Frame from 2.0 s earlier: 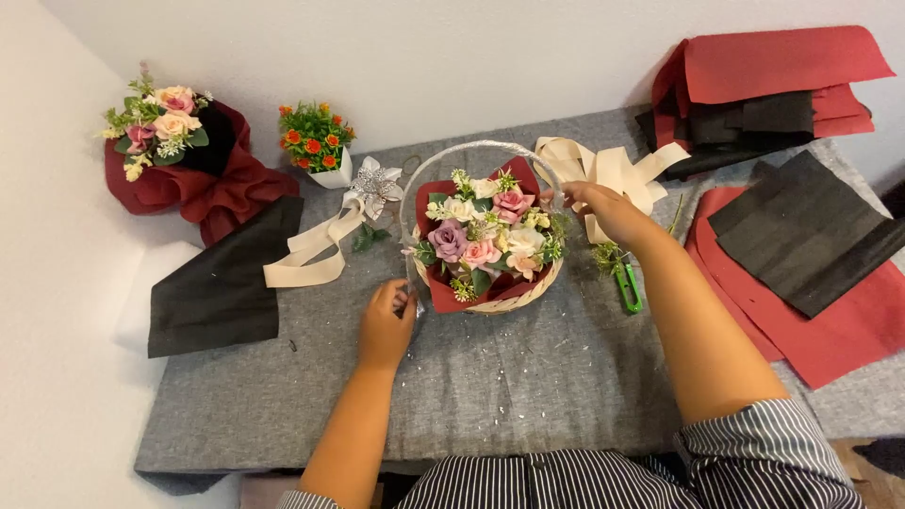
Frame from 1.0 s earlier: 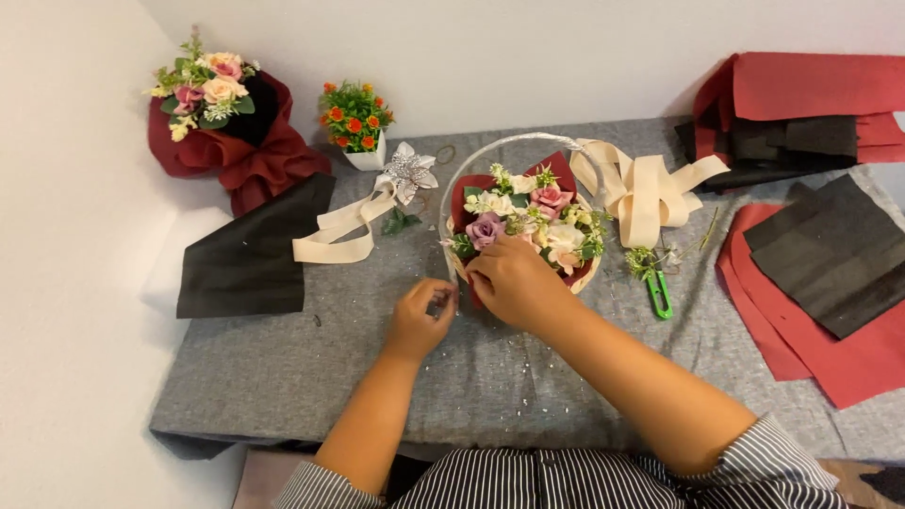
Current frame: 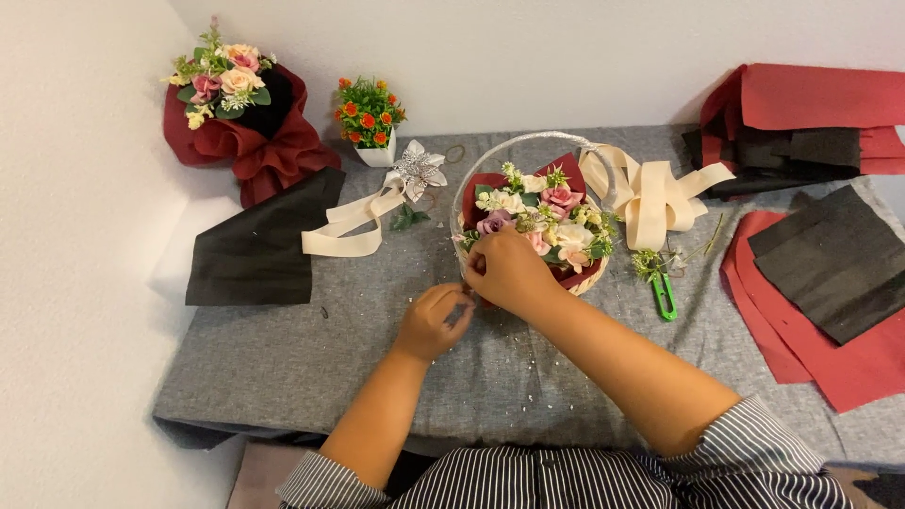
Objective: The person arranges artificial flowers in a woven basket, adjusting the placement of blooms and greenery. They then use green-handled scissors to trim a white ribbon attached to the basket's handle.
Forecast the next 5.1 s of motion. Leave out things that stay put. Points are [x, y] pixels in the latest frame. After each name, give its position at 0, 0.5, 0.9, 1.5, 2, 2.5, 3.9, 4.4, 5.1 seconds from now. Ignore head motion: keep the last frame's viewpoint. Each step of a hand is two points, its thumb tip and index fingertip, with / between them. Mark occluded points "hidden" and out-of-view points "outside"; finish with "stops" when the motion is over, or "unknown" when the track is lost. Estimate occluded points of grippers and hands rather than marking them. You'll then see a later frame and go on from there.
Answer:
silver-white satin ribbon: [465, 280] [466, 282] [463, 282] [467, 269] [469, 261] [465, 247] [449, 239] [448, 239] [442, 233]
left hand: [473, 306]/[469, 305] [454, 236]/[463, 224] [464, 236]/[466, 228] [461, 236]/[460, 234] [465, 227]/[448, 225] [454, 231]/[455, 214] [448, 247]/[449, 232] [446, 261]/[438, 260] [434, 249]/[428, 231]
right hand: [470, 272]/[476, 274] [466, 278]/[473, 282] [466, 281]/[475, 285] [471, 237]/[463, 230] [469, 233]/[475, 234] [467, 225]/[471, 222] [455, 205]/[458, 207] [454, 204]/[465, 214] [449, 209]/[462, 221]

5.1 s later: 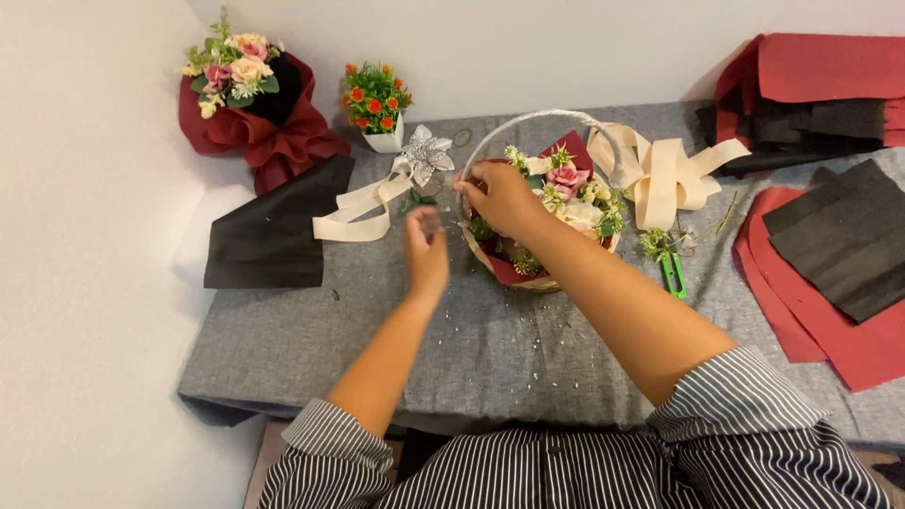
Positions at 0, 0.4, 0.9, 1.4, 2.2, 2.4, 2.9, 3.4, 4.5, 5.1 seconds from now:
silver-white satin ribbon: [448, 216] [464, 196] [458, 235] [462, 239] [466, 217] [468, 211] [466, 215] [463, 207] [440, 205] [461, 224]
left hand: [442, 232]/[435, 215] [455, 206]/[462, 193] [453, 255]/[447, 256] [465, 258]/[460, 260] [471, 233]/[479, 229] [473, 239]/[475, 240] [464, 214]/[461, 217] [474, 219]/[471, 215] [455, 198]/[447, 209] [453, 236]/[456, 235]

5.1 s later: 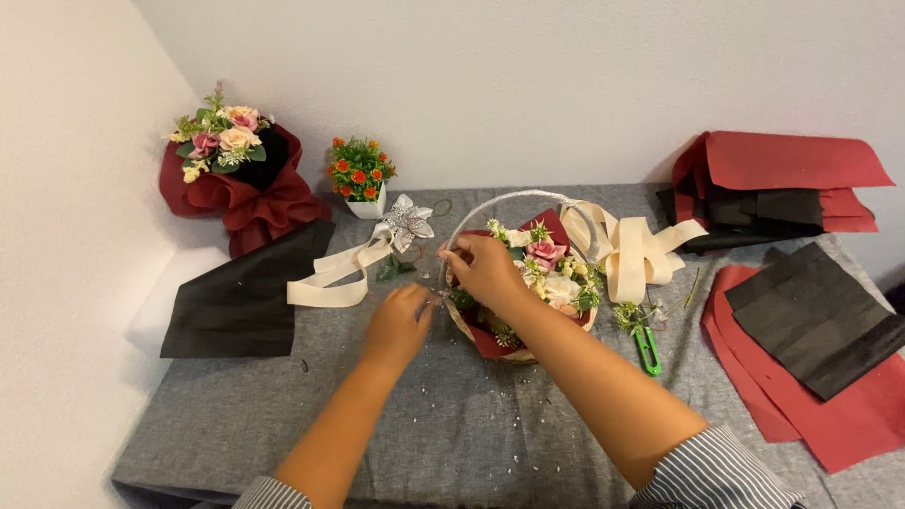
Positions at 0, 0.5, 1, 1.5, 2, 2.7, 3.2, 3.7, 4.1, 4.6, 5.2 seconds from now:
silver-white satin ribbon: [438, 296] [444, 290] [445, 286] [444, 276] [442, 273] [434, 273] [435, 273] [437, 275] [438, 290] [442, 289] [437, 282]
left hand: [430, 306]/[433, 305] [456, 294]/[453, 294] [446, 290]/[450, 285] [451, 274]/[455, 258] [423, 280]/[444, 261] [426, 262]/[434, 267] [425, 263]/[435, 268] [425, 263]/[434, 265] [432, 264]/[439, 262] [455, 297]/[452, 273] [446, 289]/[435, 273]
right hand: [443, 255]/[450, 264] [442, 254]/[449, 262] [443, 255]/[454, 246] [442, 255]/[448, 262] [443, 253]/[444, 259] [441, 257]/[439, 253] [442, 255]/[441, 252] [445, 278]/[446, 266] [445, 286]/[454, 274] [451, 290]/[451, 287] [446, 285]/[436, 277]

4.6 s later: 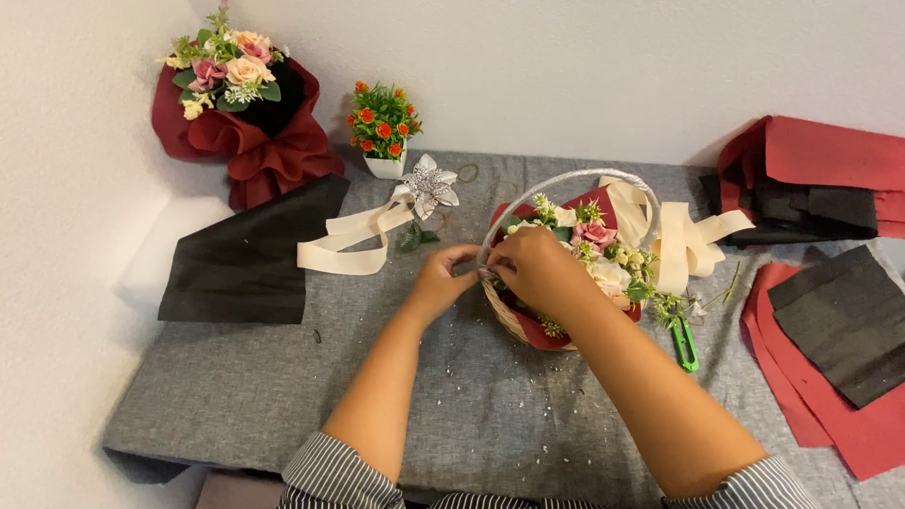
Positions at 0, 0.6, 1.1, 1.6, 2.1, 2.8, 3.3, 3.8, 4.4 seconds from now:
silver-white satin ribbon: [482, 267] [480, 260] [480, 261] [471, 246] [482, 249] [490, 258] [491, 248] [485, 247] [461, 247]
left hand: [493, 276]/[491, 249] [485, 268]/[473, 249] [484, 265]/[476, 256] [472, 246]/[473, 245] [479, 246]/[486, 240] [486, 271]/[485, 254] [500, 274]/[484, 264] [476, 252]/[481, 228] [478, 251]/[481, 251]
right hand: [497, 270]/[496, 267] [496, 266]/[485, 256] [501, 262]/[493, 257] [499, 288]/[498, 286] [493, 241]/[498, 245] [507, 238]/[511, 233] [491, 246]/[501, 252] [485, 228]/[484, 230] [480, 264]/[497, 264]

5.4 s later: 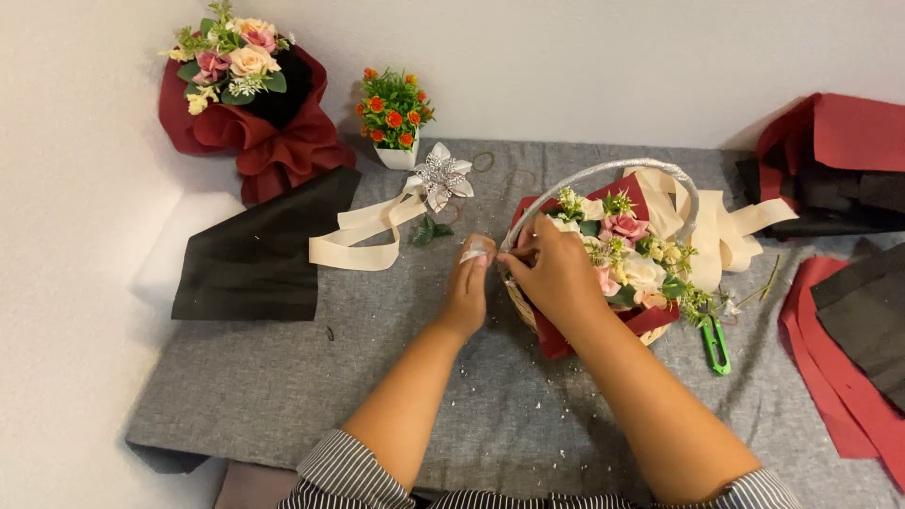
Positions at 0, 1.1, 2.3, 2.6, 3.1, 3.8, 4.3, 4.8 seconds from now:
silver-white satin ribbon: [478, 254] [510, 255] [504, 272] [505, 275] [481, 236] [490, 237] [515, 232] [527, 260]
left hand: [480, 259]/[492, 275] [501, 263]/[500, 259] [495, 270]/[510, 250] [508, 278]/[512, 250] [489, 250]/[501, 249] [507, 253]/[515, 253] [523, 269]/[517, 263] [512, 264]/[513, 266]
right hand: [507, 260]/[523, 251] [522, 255]/[518, 245] [516, 281]/[526, 274] [508, 274]/[516, 270] [524, 247]/[520, 254] [515, 253]/[523, 237] [530, 252]/[538, 239] [545, 234]/[542, 264]

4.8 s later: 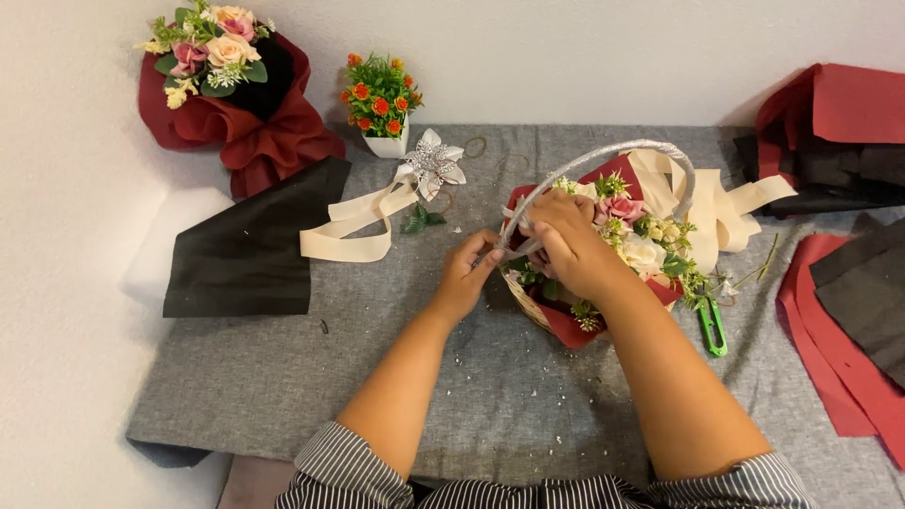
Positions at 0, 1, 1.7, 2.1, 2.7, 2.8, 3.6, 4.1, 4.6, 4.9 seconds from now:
silver-white satin ribbon: [519, 246] [515, 244] [516, 242] [518, 240] [508, 243] [508, 242] [505, 243] [502, 240] [506, 238] [492, 219]
left hand: [504, 250]/[506, 252] [514, 260]/[509, 252] [511, 259]/[507, 250] [514, 256]/[509, 250] [512, 259]/[505, 229] [515, 259]/[508, 241] [512, 259]/[494, 249] stops
right hand: [535, 219]/[534, 250] [533, 235]/[540, 257] [539, 232]/[531, 224] [531, 210]/[540, 207] [520, 218]/[513, 218] [523, 215]/[516, 221] [527, 250]/[518, 243] [525, 250]/[522, 241] [528, 244]/[523, 239] [539, 214]/[525, 215]

